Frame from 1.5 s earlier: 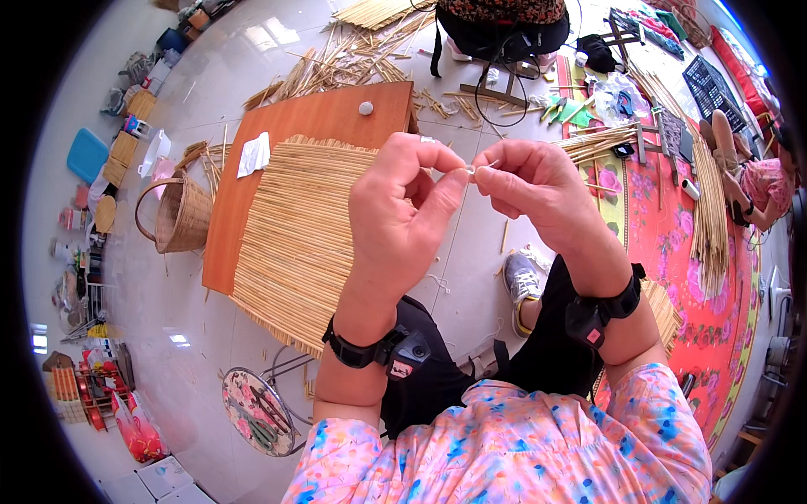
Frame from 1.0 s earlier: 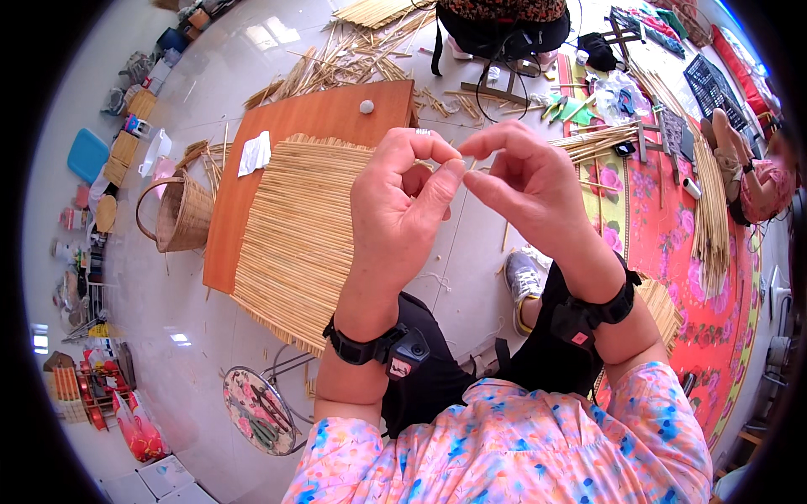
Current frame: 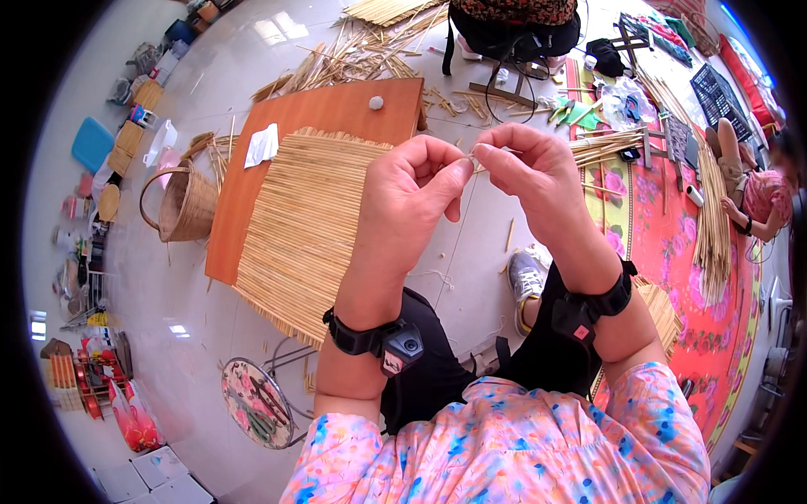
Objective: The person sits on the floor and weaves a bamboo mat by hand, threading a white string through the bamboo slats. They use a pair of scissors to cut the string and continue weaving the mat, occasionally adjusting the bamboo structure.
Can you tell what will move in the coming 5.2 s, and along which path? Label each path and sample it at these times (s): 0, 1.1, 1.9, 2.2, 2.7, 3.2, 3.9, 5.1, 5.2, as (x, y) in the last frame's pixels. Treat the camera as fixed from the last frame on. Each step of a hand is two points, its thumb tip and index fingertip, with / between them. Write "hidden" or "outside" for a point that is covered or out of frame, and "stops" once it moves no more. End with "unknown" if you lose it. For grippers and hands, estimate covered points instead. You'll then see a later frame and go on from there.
white string with needle: (473, 164) (339, 264) stops
left hand: (466, 159)/(467, 168) (326, 282)/(328, 284) (399, 265)/(398, 268) (397, 266)/(396, 268) (398, 266)/(396, 269) (398, 266)/(396, 269) (399, 269)/(396, 270) (386, 280)/(382, 277) (383, 280)/(379, 278)
right hand: (479, 149)/(472, 147) (515, 199)/(508, 193) (426, 247)/(425, 242) (415, 256)/(412, 247) (411, 262)/(409, 258) stops

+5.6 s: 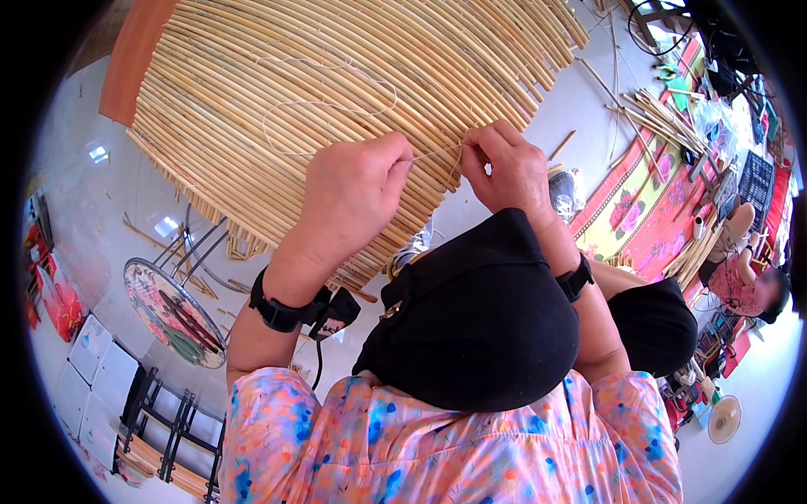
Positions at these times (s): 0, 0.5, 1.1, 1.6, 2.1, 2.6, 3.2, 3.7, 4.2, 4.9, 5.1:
left hand: (406, 161)/(403, 161) (414, 157)/(415, 156) (452, 185)/(459, 184) (425, 149)/(435, 148) (430, 154)/(439, 154) (419, 179)/(434, 174) (446, 187)/(457, 186) (422, 176)/(435, 175) (444, 172)/(456, 172) (425, 155)/(438, 153) (414, 130)/(421, 131)
right hand: (468, 147)/(472, 145) (471, 146)/(475, 143) (470, 141)/(478, 141) (468, 156)/(488, 153) (451, 154)/(470, 156) (465, 149)/(479, 152) (461, 160)/(478, 151) (471, 144)/(483, 144) (457, 166)/(467, 126) (452, 166)/(465, 123) (441, 174)/(465, 124)

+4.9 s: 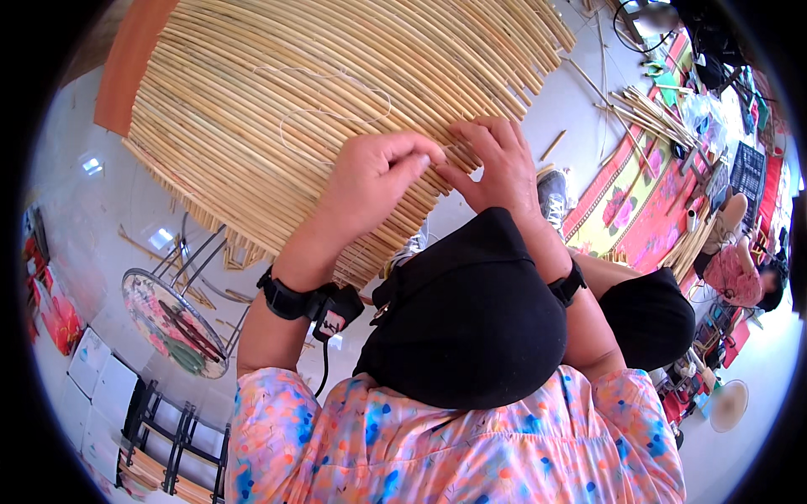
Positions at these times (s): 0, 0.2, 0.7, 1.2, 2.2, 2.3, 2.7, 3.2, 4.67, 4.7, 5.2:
white string with needle: (330, 112) (327, 110) (328, 109) (329, 113) (331, 107) (330, 108) (360, 108) hidden (346, 130) stops
green-handled scissors: (178, 350) (178, 350) (178, 350) (178, 350) (178, 350) (178, 350) (178, 350) (169, 333) (392, 245) (393, 245) (387, 248)
left hand: (420, 159)/(432, 157) (408, 136)/(415, 136) (443, 165)/(452, 164) (428, 186)/(451, 174) (381, 147)/(392, 143) (368, 150)/(379, 138) (163, 274)/(147, 264) (190, 338)/(183, 352) (372, 305)/(380, 280) (372, 305)/(380, 281) (371, 314)/(377, 286)
right hand: (446, 169)/(458, 127) (436, 178)/(457, 128) (445, 155)/(455, 143) (448, 167)/(462, 152) (459, 152)/(468, 152) (461, 151)/(469, 151) (473, 141)/(476, 141) (475, 135)/(480, 135) (466, 155)/(468, 152) stops

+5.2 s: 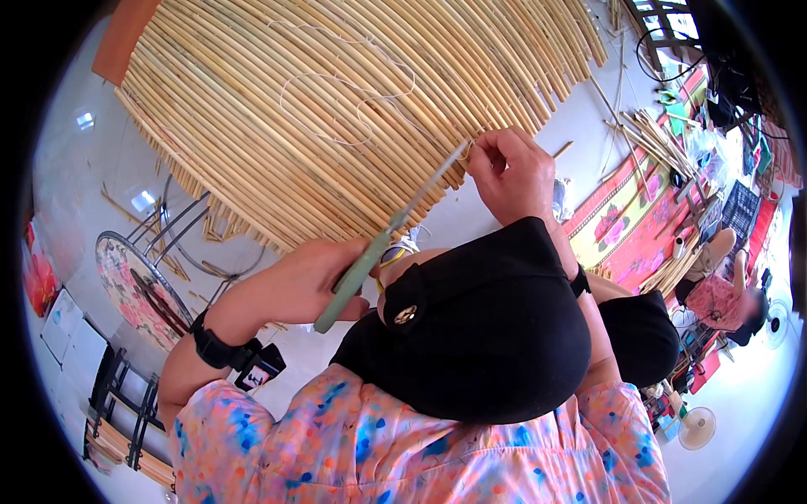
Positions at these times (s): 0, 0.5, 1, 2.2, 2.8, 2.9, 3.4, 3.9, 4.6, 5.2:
woven bamboo slat mat: (344, 73) (344, 73) (344, 73) (344, 73) (344, 73) (344, 73) (344, 73) (344, 73) (344, 73) (364, 45)
white string with needle: (357, 103) (357, 103) (356, 104) (355, 105) (369, 60) hidden hidden hidden (369, 62) (333, 54)
green-handled scissors: (385, 237) (395, 234) (403, 222) (399, 218) (107, 265) (118, 299) (138, 308) (140, 339) hidden hidden
left hand: (360, 307)/(369, 277) (372, 301)/(379, 277) (371, 282)/(382, 260) (370, 280)/(385, 261) (152, 268)/(143, 244) (137, 290)/(130, 278) (156, 297)/(140, 297) (184, 217)/(153, 188) (362, 19)/(361, 18) (320, 18)/(305, 16)
right hand: (478, 150)/(481, 147) (479, 148)/(481, 146) (480, 149)/(484, 149) (488, 149)/(493, 150) (570, 151)/(575, 156) (555, 152)/(563, 162) (567, 151)/(575, 165) (561, 183)/(567, 171) (506, 147)/(485, 139) (487, 119)/(467, 116)

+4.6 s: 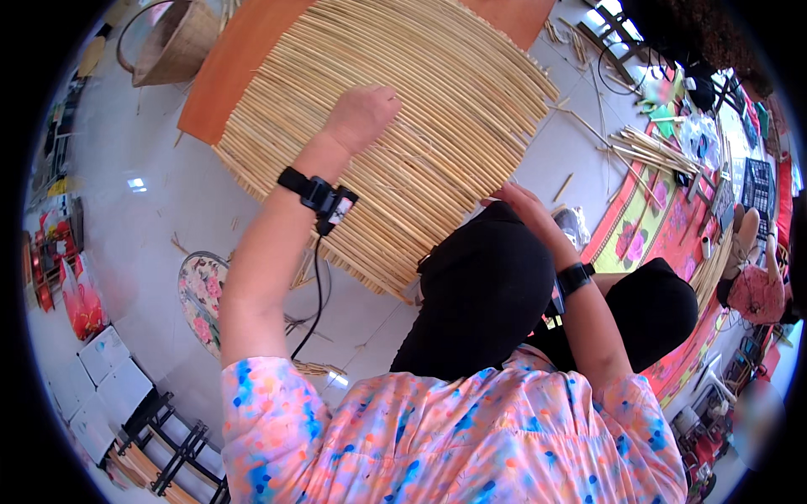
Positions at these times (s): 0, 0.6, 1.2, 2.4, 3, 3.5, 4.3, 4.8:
woven bamboo slat mat: (385, 129) (389, 128) (684, 69) (634, 346) (648, 432) (648, 432) (605, 251) (616, 256)
white string with needle: (397, 141) (374, 137) (631, 372) (591, 440) (613, 331) (632, 374) (415, 210) (447, 154)
left hand: (387, 111)/(386, 111) (364, 116)/(356, 115) (644, 430)/(610, 448) (598, 463)/(593, 476) (632, 331)/(637, 337) (706, 401)/(725, 372) unknown
right hand: (503, 186)/(490, 185) (484, 168)/(472, 170) (673, 151)/(657, 135) (686, 261)/(679, 272) (673, 310)/(702, 273) (714, 363)/(699, 349) (645, 225)/(654, 219) (664, 251)/(662, 246)

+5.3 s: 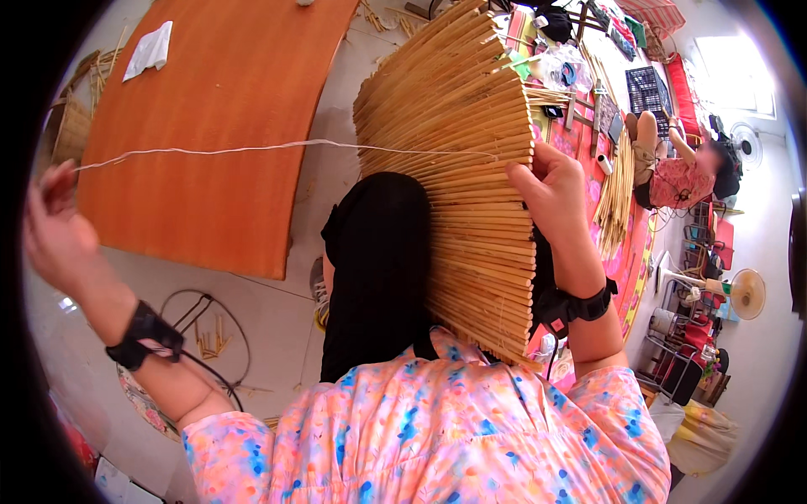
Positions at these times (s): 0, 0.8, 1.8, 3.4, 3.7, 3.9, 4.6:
woven bamboo slat mat: (460, 176) (476, 166) stops
white string with needle: (277, 146) (481, 161) (484, 160) stops
left hand: (56, 168)/(66, 155) (453, 183)/(464, 172) (446, 178)/(462, 163) stops
right hand: (515, 167)/(508, 158) (523, 188)/(520, 180) (516, 189)/(518, 188) (514, 194)/(517, 195) stops

